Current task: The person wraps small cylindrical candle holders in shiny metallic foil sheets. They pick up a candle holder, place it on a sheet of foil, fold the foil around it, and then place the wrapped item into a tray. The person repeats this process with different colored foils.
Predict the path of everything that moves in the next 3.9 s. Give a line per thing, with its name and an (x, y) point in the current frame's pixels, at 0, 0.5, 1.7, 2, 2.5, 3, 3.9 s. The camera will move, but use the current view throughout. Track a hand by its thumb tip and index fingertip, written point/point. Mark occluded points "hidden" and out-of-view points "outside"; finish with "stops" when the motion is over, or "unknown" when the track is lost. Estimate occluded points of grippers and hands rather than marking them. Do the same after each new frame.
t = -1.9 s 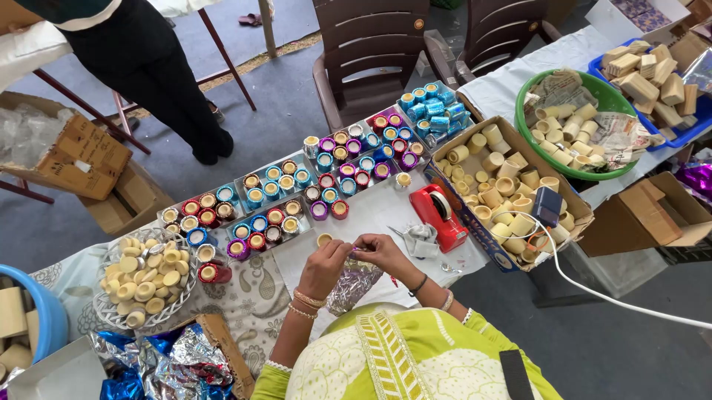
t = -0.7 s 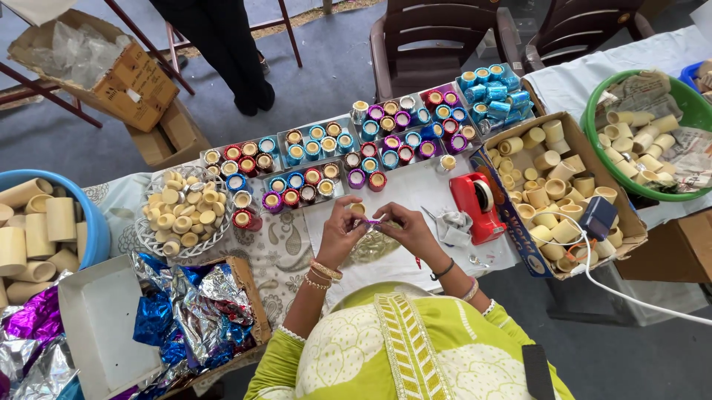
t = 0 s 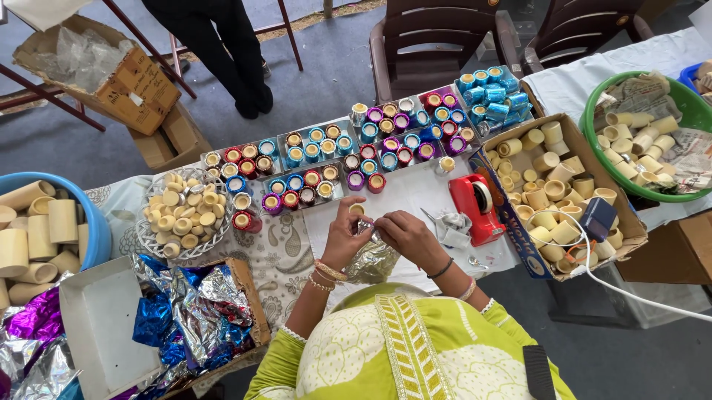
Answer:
purple and silver foil sheet: (372, 257) (372, 248) (377, 238) (381, 232) (373, 221) (357, 242) (353, 246)
left hand: (372, 230)/(363, 199) (373, 231)/(363, 201) (364, 214)/(365, 207) (366, 223)/(360, 206) (356, 229)/(351, 217) (334, 240)/(331, 238) (352, 272)/(337, 239)
right hand: (379, 232)/(379, 224) (390, 221)/(389, 215) (381, 224)/(379, 209) (385, 205)/(386, 206) (386, 191)/(385, 198) (386, 226)/(385, 213) (368, 245)/(366, 218)

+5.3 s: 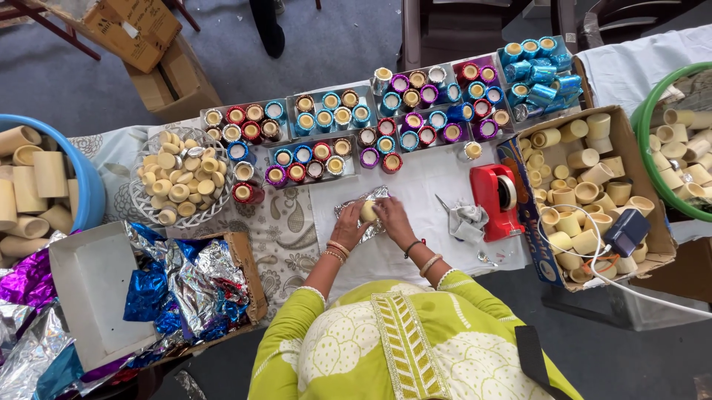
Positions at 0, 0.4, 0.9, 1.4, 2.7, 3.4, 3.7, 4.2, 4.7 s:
left hand: (371, 224)/(363, 200) (375, 227)/(368, 204) (375, 226)/(370, 202) (365, 221)/(357, 198) (358, 214)/(366, 206) (359, 216)/(366, 208) (362, 227)/(366, 212) (363, 218)/(367, 212) (361, 218)/(365, 213)
right hand: (373, 208)/(377, 200) (386, 203)/(391, 195) (377, 206)/(381, 204) (372, 219)/(367, 207) (384, 223)/(389, 218) (378, 233)/(379, 228) (380, 219)/(382, 214) (380, 221)/(376, 212) (378, 216)/(374, 208)

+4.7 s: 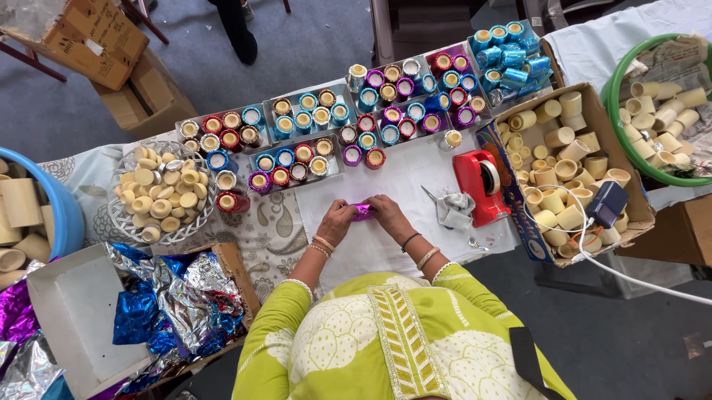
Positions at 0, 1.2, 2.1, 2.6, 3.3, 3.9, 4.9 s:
left hand: (352, 215)/(356, 209) (351, 214)/(353, 208) (360, 233)/(366, 218) (358, 235)/(363, 216) (359, 226)/(361, 214) stops
right hand: (369, 211)/(364, 204) (363, 209)/(365, 205) (365, 210)/(364, 204) (364, 212)/(364, 205) (365, 210)/(365, 204) (366, 210)/(365, 203) (392, 212)/(395, 212)

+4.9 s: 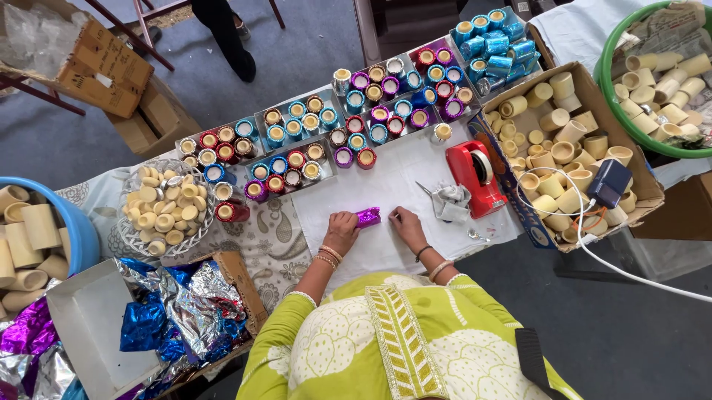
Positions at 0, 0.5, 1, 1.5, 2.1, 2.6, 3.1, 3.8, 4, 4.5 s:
left hand: (359, 229)/(357, 221) (363, 230)/(358, 210) (361, 226)/(359, 207) (363, 222)/(358, 209) (360, 219)/(356, 213) (361, 226)/(350, 216) (355, 217)/(349, 213) (355, 225)/(364, 208) stops
right hand: (389, 216)/(392, 215) (367, 225)/(379, 209) (366, 225)/(367, 206) (365, 227)/(365, 204) (365, 223)/(366, 207) (367, 220)/(368, 209) (365, 217)/(367, 209) (371, 231)/(364, 218) stops

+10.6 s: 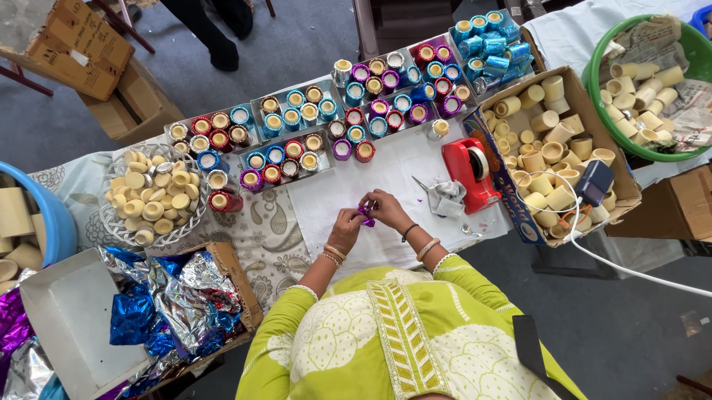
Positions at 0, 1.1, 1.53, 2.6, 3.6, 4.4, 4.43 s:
left hand: (359, 222)/(364, 217) (356, 226)/(362, 217) (354, 227)/(362, 217) (349, 232)/(362, 212) (356, 233)/(367, 215) (360, 246)/(367, 220) (360, 246)/(367, 220)
right hand: (367, 214)/(362, 204) (367, 215)/(364, 209) (368, 220)/(360, 211) (379, 208)/(377, 201) (372, 213)/(371, 204) (371, 217)/(365, 214) (371, 217)/(366, 214)

